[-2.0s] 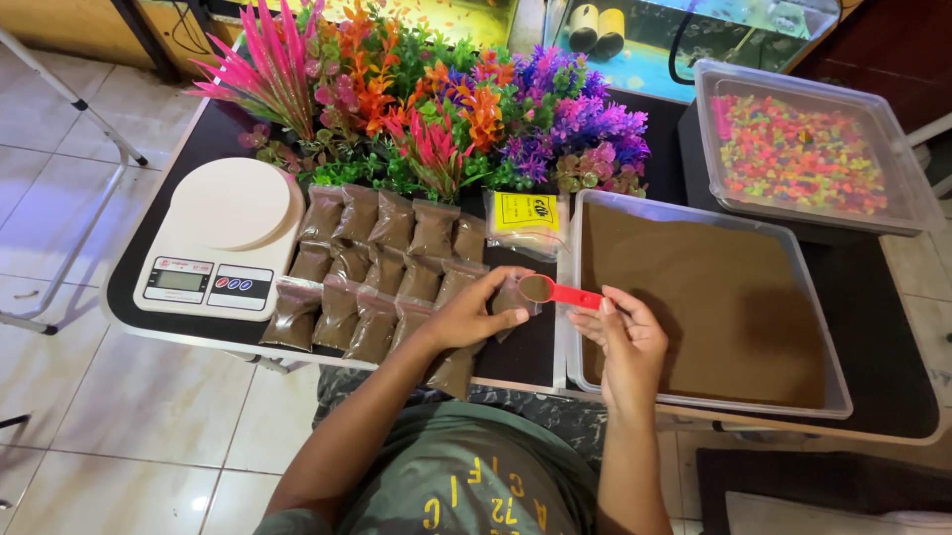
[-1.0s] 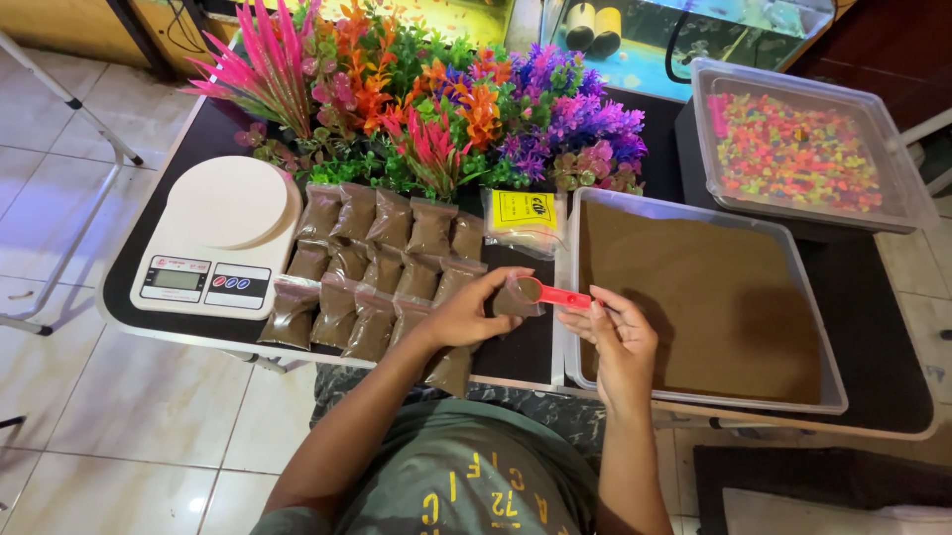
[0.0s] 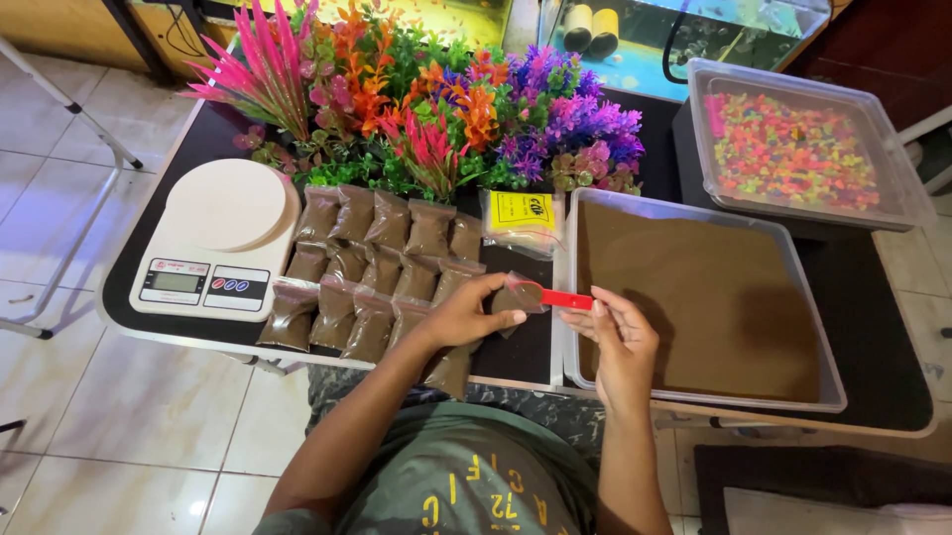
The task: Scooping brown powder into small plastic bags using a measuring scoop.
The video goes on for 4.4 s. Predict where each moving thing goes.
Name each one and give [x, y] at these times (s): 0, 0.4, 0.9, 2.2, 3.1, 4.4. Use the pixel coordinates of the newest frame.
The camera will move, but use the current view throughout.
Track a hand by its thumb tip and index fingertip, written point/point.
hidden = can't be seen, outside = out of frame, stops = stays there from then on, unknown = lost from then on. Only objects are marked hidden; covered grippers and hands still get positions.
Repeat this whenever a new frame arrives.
red measuring scoop: [553, 297] [551, 299] [554, 298] [552, 300] [578, 289] [618, 313]
left hand: [525, 320]/[531, 291] [525, 324]/[532, 292] [524, 321]/[530, 289] [524, 321]/[529, 292] [519, 310]/[526, 285] [525, 329]/[524, 273]
right hand: [599, 304]/[594, 289] [596, 307]/[591, 288] [598, 306]/[593, 289] [595, 312]/[592, 299] [625, 305]/[626, 293] [654, 315]/[654, 301]

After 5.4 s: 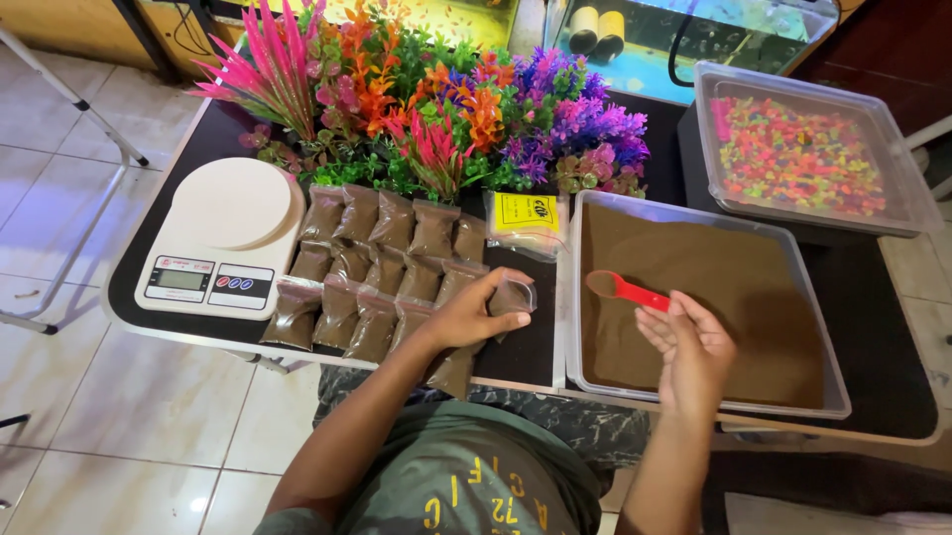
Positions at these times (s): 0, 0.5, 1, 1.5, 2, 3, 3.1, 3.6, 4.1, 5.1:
red measuring scoop: [628, 291] [556, 291] [550, 296] [547, 295] [548, 296] [559, 297] [559, 297] [559, 297] [601, 284] [599, 289]
right hand: [675, 306]/[675, 293] [601, 299]/[602, 285] [593, 303]/[595, 287] [588, 306]/[589, 288] [588, 306]/[588, 289] [603, 306]/[604, 291] [602, 306]/[602, 292] [600, 306]/[604, 290] [641, 305]/[649, 295] [604, 307]/[604, 291]

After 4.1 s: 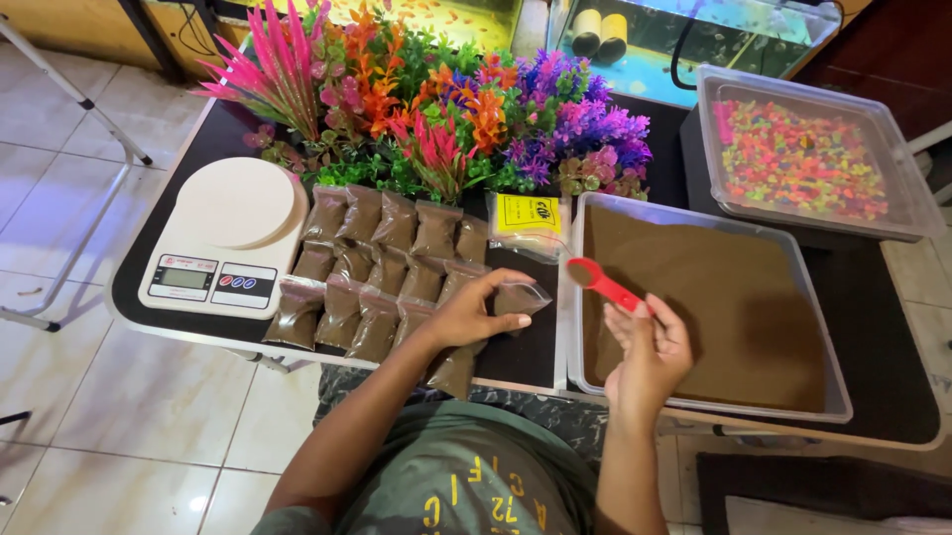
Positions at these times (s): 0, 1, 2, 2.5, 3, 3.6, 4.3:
small zip bag of brown powder: [518, 300] [517, 301] [519, 311] [519, 317] stops
left hand: [526, 323]/[532, 280] [530, 321]/[534, 286] [533, 337]/[541, 302] [531, 343]/[540, 312] [530, 326]/[535, 311] stops
right hand: [644, 307]/[651, 297] [606, 309]/[607, 293] [539, 328]/[552, 293] [539, 328]/[546, 326] stops

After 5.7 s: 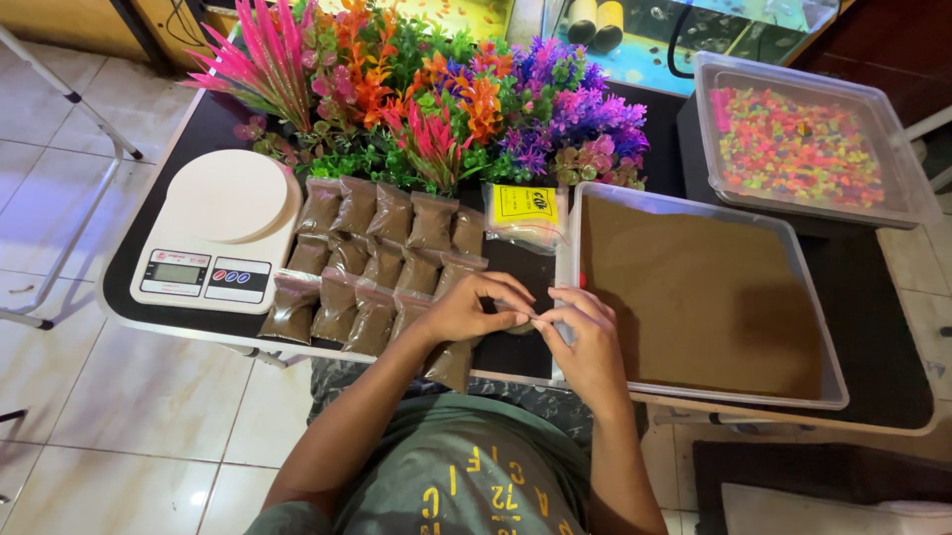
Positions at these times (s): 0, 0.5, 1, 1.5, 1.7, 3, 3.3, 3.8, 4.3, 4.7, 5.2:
left hand: [525, 321]/[533, 314] [528, 325]/[534, 310] [526, 321]/[530, 312] [525, 325]/[529, 318] [525, 324]/[533, 314] [528, 341]/[540, 313] stops

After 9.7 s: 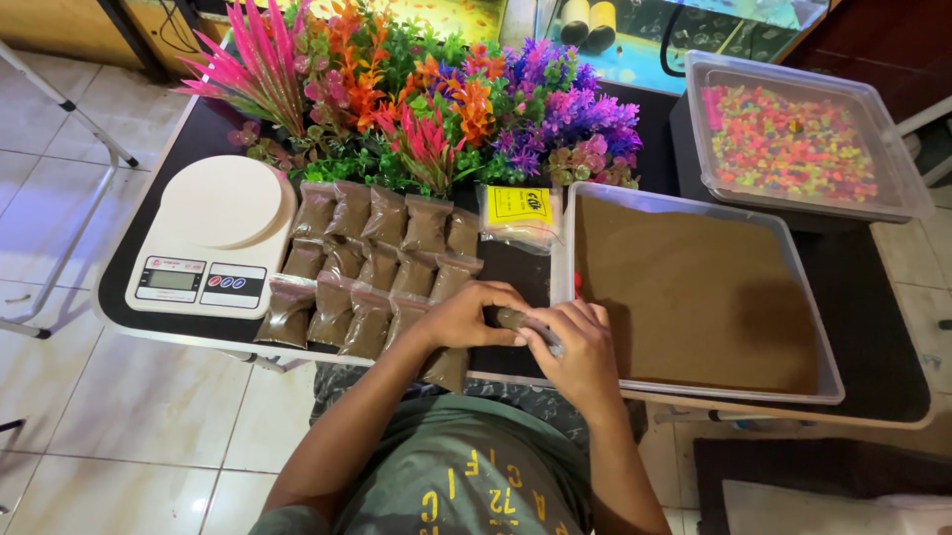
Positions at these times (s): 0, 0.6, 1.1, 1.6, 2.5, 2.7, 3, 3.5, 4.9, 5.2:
left hand: [523, 344]/[533, 317] [524, 347]/[533, 317] [525, 333]/[534, 305] [524, 325]/[527, 297] [518, 344]/[529, 293] [523, 347]/[532, 296] [519, 344]/[529, 305] [519, 343]/[529, 307] [519, 309]/[518, 304] [517, 307]/[517, 303]
right hand: [522, 329]/[528, 319] [528, 327]/[529, 327] [519, 333]/[535, 311] [523, 329]/[538, 304] [526, 329]/[547, 315] [525, 329]/[544, 314] [525, 329]/[547, 313] [524, 330]/[548, 318] [521, 333]/[529, 318] [521, 332]/[528, 317]

